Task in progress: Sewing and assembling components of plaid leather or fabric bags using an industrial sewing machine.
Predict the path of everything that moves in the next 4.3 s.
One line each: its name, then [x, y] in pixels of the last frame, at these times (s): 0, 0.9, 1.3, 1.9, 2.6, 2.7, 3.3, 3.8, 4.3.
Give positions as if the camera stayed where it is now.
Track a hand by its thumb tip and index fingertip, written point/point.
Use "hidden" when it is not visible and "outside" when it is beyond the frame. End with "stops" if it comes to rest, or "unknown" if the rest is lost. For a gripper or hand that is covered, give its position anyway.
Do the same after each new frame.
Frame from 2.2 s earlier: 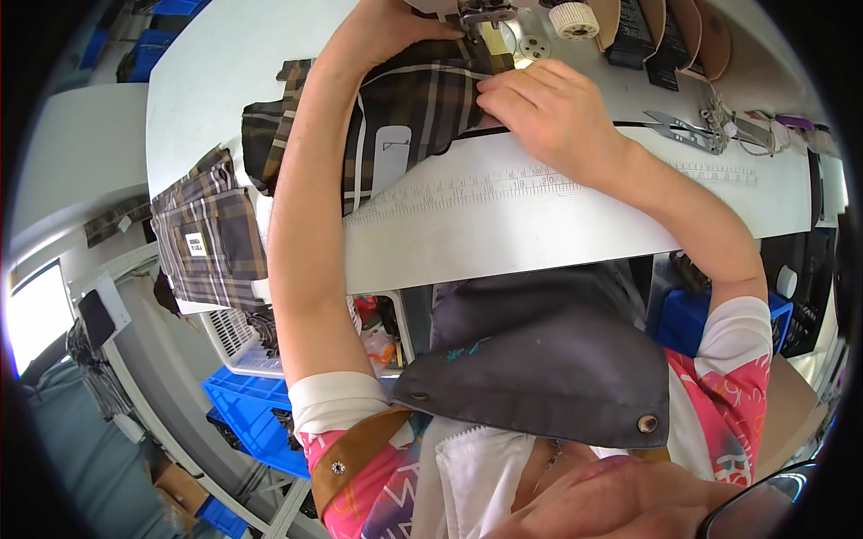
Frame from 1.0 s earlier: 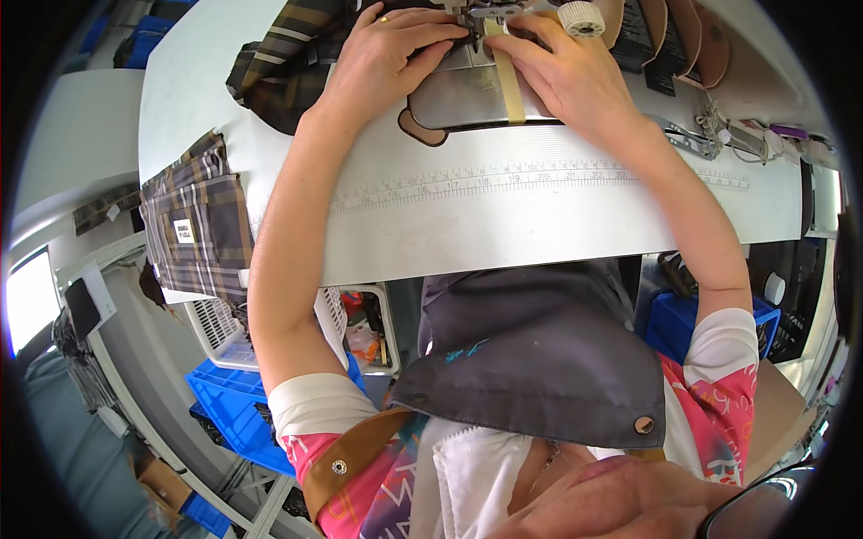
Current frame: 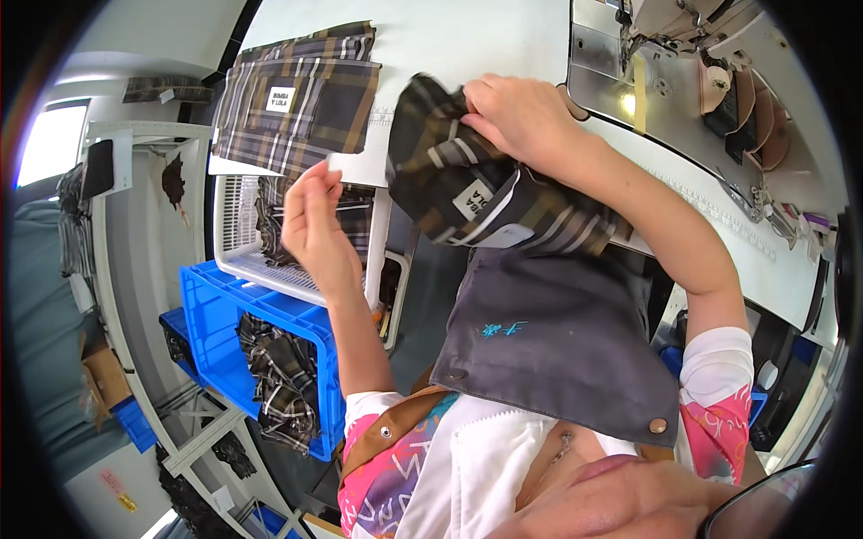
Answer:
sewn plaid fabric bag: [472, 182] [549, 123] [574, 118] [566, 114] [565, 124] [575, 134] [573, 147] [595, 169] [600, 188]
left hand: [308, 182]/[318, 165] [577, 195]/[571, 178] [600, 190]/[593, 160] [575, 169]/[566, 136] [544, 125]/[544, 107] [563, 127]/[552, 105] [525, 96]/[515, 89] [555, 93]/[557, 81] [558, 106]/[559, 95]
right hand: [465, 124]/[479, 108] [622, 160]/[604, 158] [613, 161]/[610, 170] [586, 158]/[587, 153] [607, 130]/[605, 103] [584, 137]/[582, 107] [625, 118]/[624, 116] [642, 130]/[638, 134] [664, 145]/[652, 133]

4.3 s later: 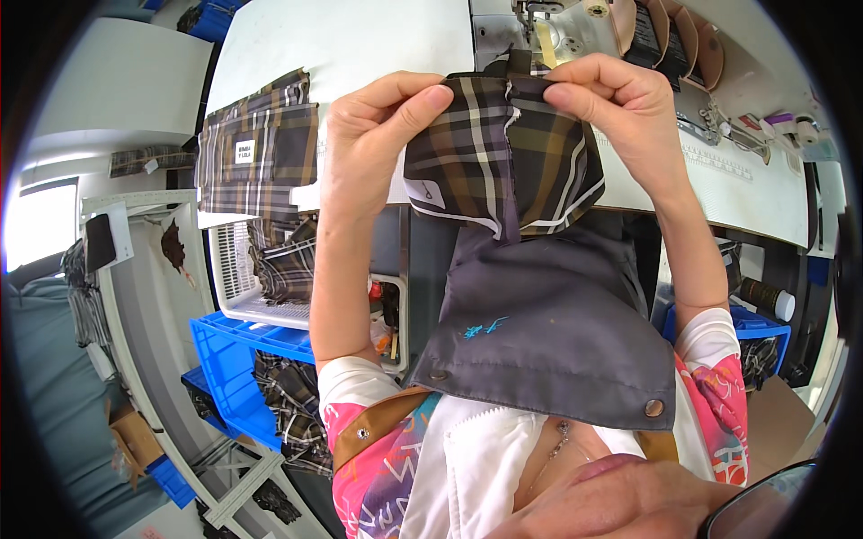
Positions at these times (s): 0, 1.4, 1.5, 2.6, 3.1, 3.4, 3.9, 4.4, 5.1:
sewn plaid fabric bag: [504, 151] [512, 155] [500, 152] [466, 88] [466, 75] [467, 75] [419, 38] [423, 34] [408, 13]
left hand: [439, 93]/[444, 84] [441, 97]/[444, 96] [420, 98]/[422, 96] [518, 44]/[517, 28] [515, 37]/[514, 10] [512, 33]/[509, 9] [520, 78]/[518, 63] [509, 73]/[524, 61] [499, 38]/[520, 32]
right hand: [550, 89]/[541, 84] [559, 87]/[555, 88] [534, 83]/[534, 83] [548, 113]/[547, 104] [548, 96]/[543, 88] [547, 93]/[545, 87] [550, 92]/[542, 83] [564, 83]/[548, 66] [571, 68]/[562, 52]

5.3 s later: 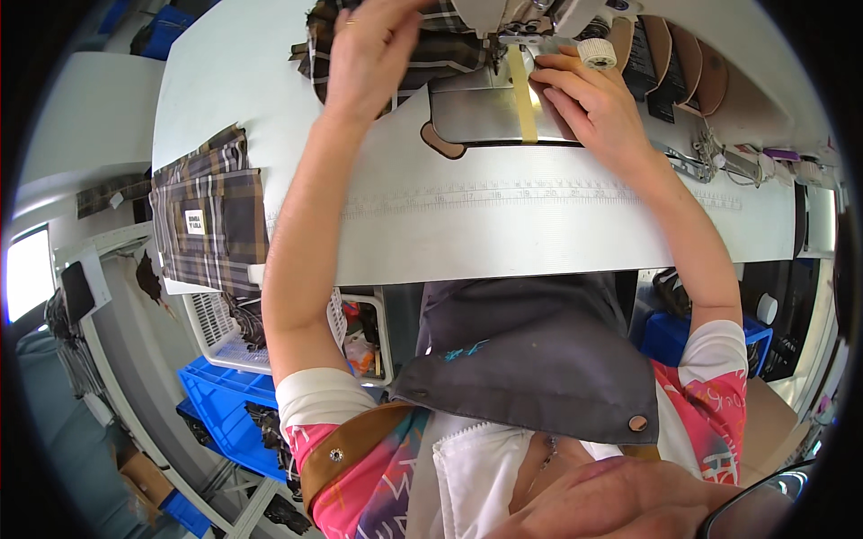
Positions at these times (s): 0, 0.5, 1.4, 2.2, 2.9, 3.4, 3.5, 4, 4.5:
sewn plaid fabric bag: [411, 47] [365, 247] [258, 338] [294, 446] stops
plaid panel with white label: [208, 222] [208, 222] [208, 222] [208, 222] [225, 251] [328, 178] [325, 168] [454, 181] [562, 377]
plaid panel with white piping: hidden hidden hidden [284, 312] [282, 295] [287, 306] [287, 326] [318, 327] [506, 302]
left hand: [416, 21]/outside [277, 316]/[246, 294] [224, 429]/[215, 420] [292, 334]/[287, 320] [322, 275]/[316, 265] [285, 288]/[275, 280] [273, 313]/[261, 304] [296, 366]/[276, 328] [487, 265]/[490, 244]
right hand: [550, 94]/[540, 77] [454, 217]/[442, 200] [266, 260]/[267, 244] [389, 180]/[374, 171] [248, 179]/[268, 173] [410, 86]/[393, 64] [408, 78]/[391, 59] [494, 85]/[470, 80] [533, 230]/[509, 216]

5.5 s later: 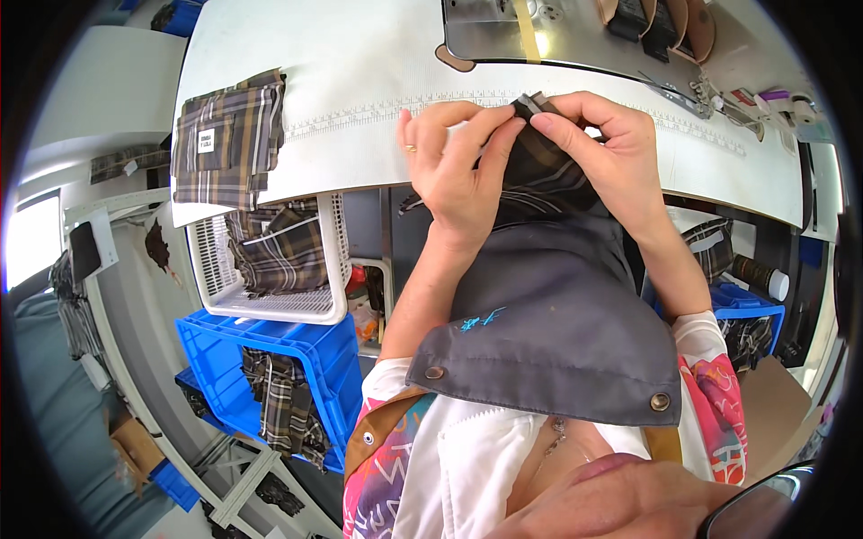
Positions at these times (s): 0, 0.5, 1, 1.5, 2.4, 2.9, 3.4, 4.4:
plaid panel with white piping: [542, 168] [535, 177] [546, 173] [535, 175] [545, 181] [543, 178] [546, 192] [546, 173]
left hand: [514, 126]/[504, 106] [508, 131]/[516, 122] [523, 140]/[521, 129] [483, 125]/[485, 110] [512, 137]/[514, 138] [517, 148]/[517, 146] [535, 154]/[553, 153] [520, 134]/[530, 114]
right hand: [540, 122]/[535, 114] [546, 143]/[538, 134] [551, 137]/[545, 127] [561, 148]/[557, 141] [564, 153]/[556, 150] [554, 152]/[558, 148] [563, 159]/[558, 141] [570, 146]/[567, 137]

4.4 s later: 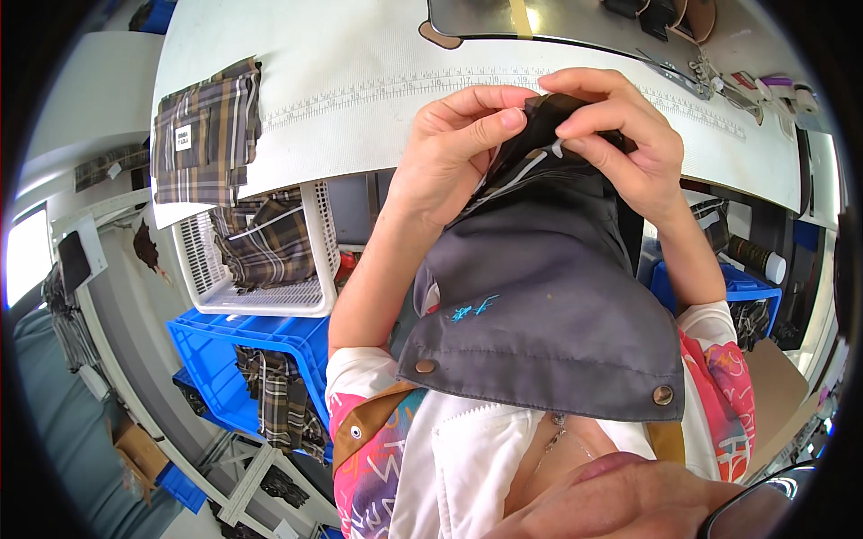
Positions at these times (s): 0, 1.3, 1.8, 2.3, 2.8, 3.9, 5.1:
plaid panel with white piping: [542, 155] [551, 152] [548, 155] [551, 161] [546, 158] [565, 163] [570, 168]
left hand: [513, 114]/[524, 92] [527, 111]/[522, 100] [526, 107]/[526, 95] [533, 120]/[525, 97] [534, 108]/[513, 85] [553, 125]/[543, 109] [550, 126]/[543, 112]
right hand: [568, 127]/[565, 117] [565, 109]/[559, 101] [563, 107]/[563, 100] [560, 106]/[550, 91] [557, 102]/[551, 95] [569, 102]/[569, 103] [571, 118]/[568, 102]

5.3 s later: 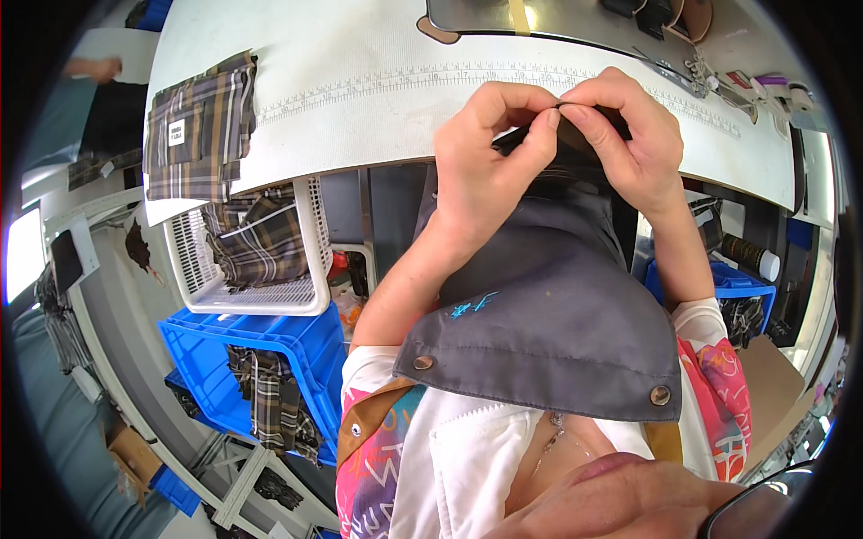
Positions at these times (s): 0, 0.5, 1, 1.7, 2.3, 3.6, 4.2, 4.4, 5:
plaid panel with white piping: [569, 162] [560, 164] [565, 157] [573, 161] [444, 174] [398, 68] [410, 65] stops
left hand: [552, 116]/[544, 106] [550, 124]/[553, 105] [532, 109]/[531, 96] [551, 118]/[548, 106] [357, 105]/[366, 98] outside outside outside outside
right hand: [565, 110]/[567, 91] [564, 111]/[560, 98] [563, 115]/[565, 105] [575, 101]/[568, 98] [391, 92]/[393, 92] outside/[511, 2] outside [535, 6]/outside [533, 12]/outside

